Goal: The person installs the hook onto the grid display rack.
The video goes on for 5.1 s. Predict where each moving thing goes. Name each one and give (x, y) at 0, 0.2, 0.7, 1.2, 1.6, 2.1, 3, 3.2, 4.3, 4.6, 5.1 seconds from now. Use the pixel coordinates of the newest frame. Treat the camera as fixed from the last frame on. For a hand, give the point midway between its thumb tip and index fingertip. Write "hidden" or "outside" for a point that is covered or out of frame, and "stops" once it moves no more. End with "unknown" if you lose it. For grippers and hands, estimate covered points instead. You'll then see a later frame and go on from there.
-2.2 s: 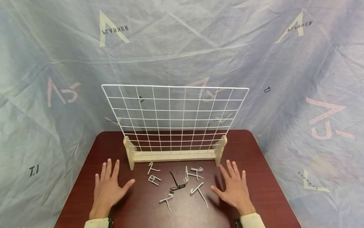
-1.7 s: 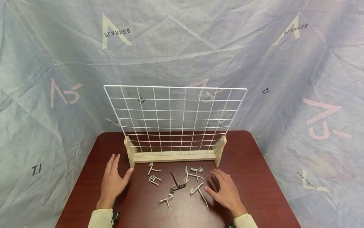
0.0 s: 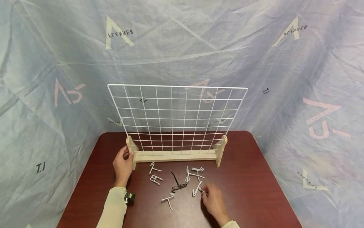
long white wire hook: (198, 189) (198, 189) (199, 186) (200, 169) (203, 161) (207, 145) (213, 125) (215, 123) (213, 124) (214, 125) (214, 128)
right hand: (204, 193) (204, 190) (203, 185) (203, 171) (205, 162) (211, 147) (217, 126) (219, 123) (217, 125) (215, 129) (214, 133)

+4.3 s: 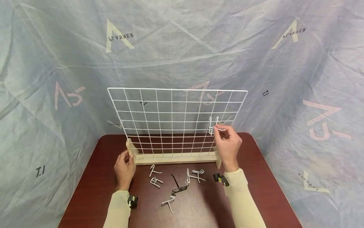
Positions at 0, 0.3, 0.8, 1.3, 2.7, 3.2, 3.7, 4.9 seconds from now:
right hand: (217, 127) (215, 131) (214, 135) (215, 137) (206, 163) (202, 170) (198, 175) (201, 179)

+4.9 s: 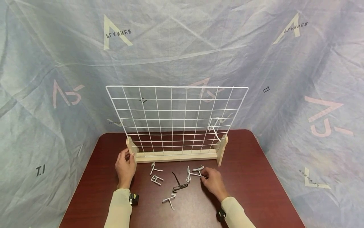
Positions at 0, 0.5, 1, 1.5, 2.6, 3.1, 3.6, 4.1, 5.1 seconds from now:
short white wire hook: (198, 170) (199, 169) (199, 169) (198, 168) (198, 168) (198, 167) (198, 165) (195, 160) (191, 145)
right hand: (202, 176) (204, 174) (202, 172) (200, 171) (201, 169) (200, 165) (201, 164) (197, 159) (193, 147)

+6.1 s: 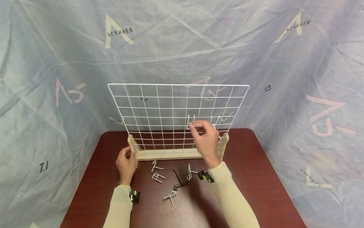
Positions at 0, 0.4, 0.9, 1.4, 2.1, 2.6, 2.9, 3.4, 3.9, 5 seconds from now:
right hand: (192, 126) (190, 125) (190, 127) (189, 129) (192, 135) (193, 141) (195, 146) (196, 158) (195, 167) (197, 175)

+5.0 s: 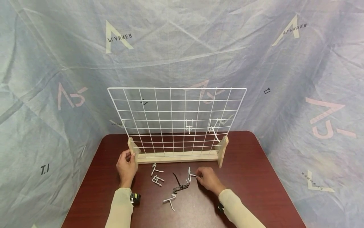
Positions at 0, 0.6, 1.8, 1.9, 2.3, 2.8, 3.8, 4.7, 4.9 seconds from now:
long white wire hook: (190, 175) (190, 174) (190, 171) (189, 170) (186, 166) (184, 158) (175, 145) (166, 129) (165, 127)
right hand: (197, 177) (196, 176) (194, 170) (194, 169) (190, 165) (187, 158) (180, 146) (168, 132) (167, 129)

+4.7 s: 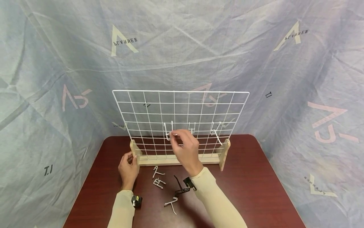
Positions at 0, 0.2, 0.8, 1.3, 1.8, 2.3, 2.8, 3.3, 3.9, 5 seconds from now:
right hand: (171, 134) (170, 131) (167, 131) (165, 135) (166, 138) (168, 141) (173, 146) (182, 157) (182, 168) (183, 190)

